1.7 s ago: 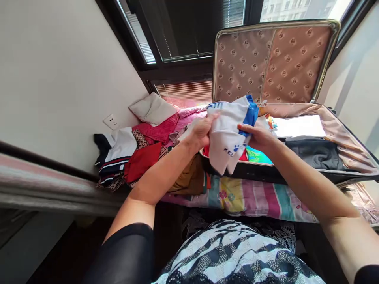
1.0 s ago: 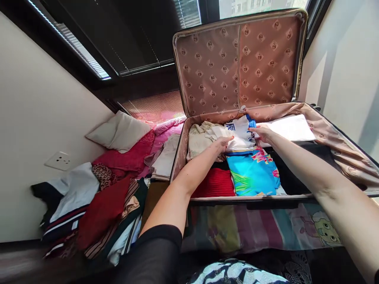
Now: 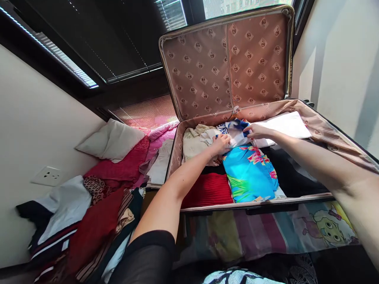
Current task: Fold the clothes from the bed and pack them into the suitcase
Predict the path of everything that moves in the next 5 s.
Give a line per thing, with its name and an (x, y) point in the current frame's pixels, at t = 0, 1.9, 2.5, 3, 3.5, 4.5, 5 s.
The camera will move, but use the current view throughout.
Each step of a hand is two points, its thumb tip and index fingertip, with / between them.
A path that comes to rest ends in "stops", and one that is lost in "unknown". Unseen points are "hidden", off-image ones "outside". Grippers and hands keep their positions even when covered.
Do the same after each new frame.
white and blue printed shirt: (236, 133) (231, 141) stops
mustard yellow garment: (149, 200) (149, 200) (164, 221) (144, 248) outside (212, 175) (215, 177)
left hand: (229, 143)/(230, 140) (152, 187)/(156, 182) (159, 228)/(151, 224) (136, 246)/(141, 225) outside/(108, 251) (203, 156)/(206, 148) (197, 192)/(211, 178)
right hand: (242, 128)/(241, 125) (223, 140)/(228, 128) (181, 234)/(178, 229) (175, 242)/(173, 234) (172, 236)/(164, 241) (215, 179)/(218, 174) unknown

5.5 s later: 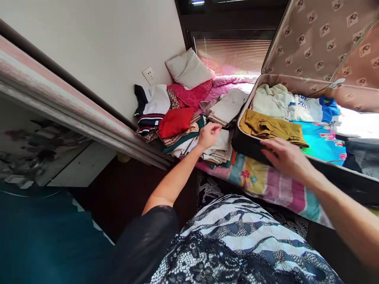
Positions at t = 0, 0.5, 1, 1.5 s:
teal and orange patterned garment: (230, 160) (230, 160) (222, 161) (225, 160)
left hand: (226, 131)/(226, 125) (220, 159)/(221, 145) (218, 151)/(220, 149) (222, 163)/(224, 162)
right hand: (262, 149)/(256, 143) (236, 163)/(232, 162) (227, 146)/(227, 151) unknown

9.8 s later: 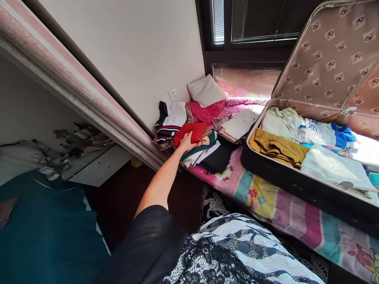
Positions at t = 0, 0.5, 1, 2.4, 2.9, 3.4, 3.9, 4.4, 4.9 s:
red folded garment: (191, 133) (189, 131) (193, 112) (328, 129) (322, 130) stops
brown striped garment: (202, 140) (202, 140) (202, 140) (202, 140) (202, 140) (202, 140) (202, 140) (192, 135) (195, 140)
left hand: (197, 144)/(191, 131) (194, 136)/(193, 129) (178, 104)/(185, 104) (310, 121)/(306, 107) (313, 148)/(316, 131) (235, 132)/(236, 127) (190, 149)/(194, 138) (181, 145)/(185, 142) (193, 158)/(196, 156)

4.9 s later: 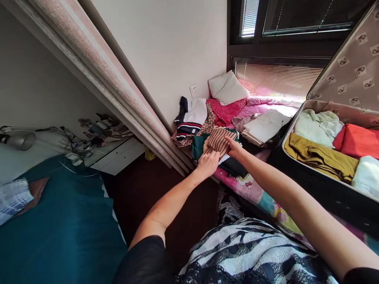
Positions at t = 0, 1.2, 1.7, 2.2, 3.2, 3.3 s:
brown striped garment: (220, 140) (324, 124) (323, 126) (314, 126) (320, 127) (320, 127)
small beige garment: (222, 140) (222, 140) (222, 140) (222, 140) (213, 129) (213, 126)
left hand: (216, 159)/(219, 157) (309, 138)/(301, 133) (315, 135)/(317, 120) (315, 152)/(311, 139) (215, 128)/(216, 125) (215, 125)/(217, 123)
right hand: (221, 136)/(223, 139) (333, 109)/(336, 102) (324, 117)/(337, 111) (304, 132)/(303, 124) (315, 160)/(312, 151) (314, 160)/(312, 151)

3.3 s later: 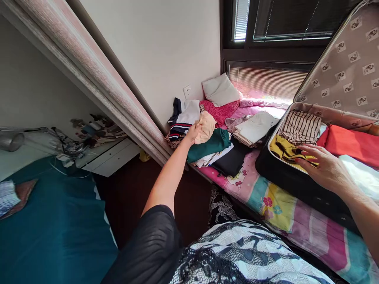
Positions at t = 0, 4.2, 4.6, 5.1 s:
small beige garment: (205, 126) (310, 130) hidden hidden
dark green garment: (210, 144) (340, 103) (307, 128) (301, 130)
left hand: (206, 126)/(208, 123) (310, 106)/(318, 103) (310, 149)/(313, 151) (310, 144)/(309, 132)
right hand: (296, 159)/(294, 150) (365, 89)/(368, 89) unknown

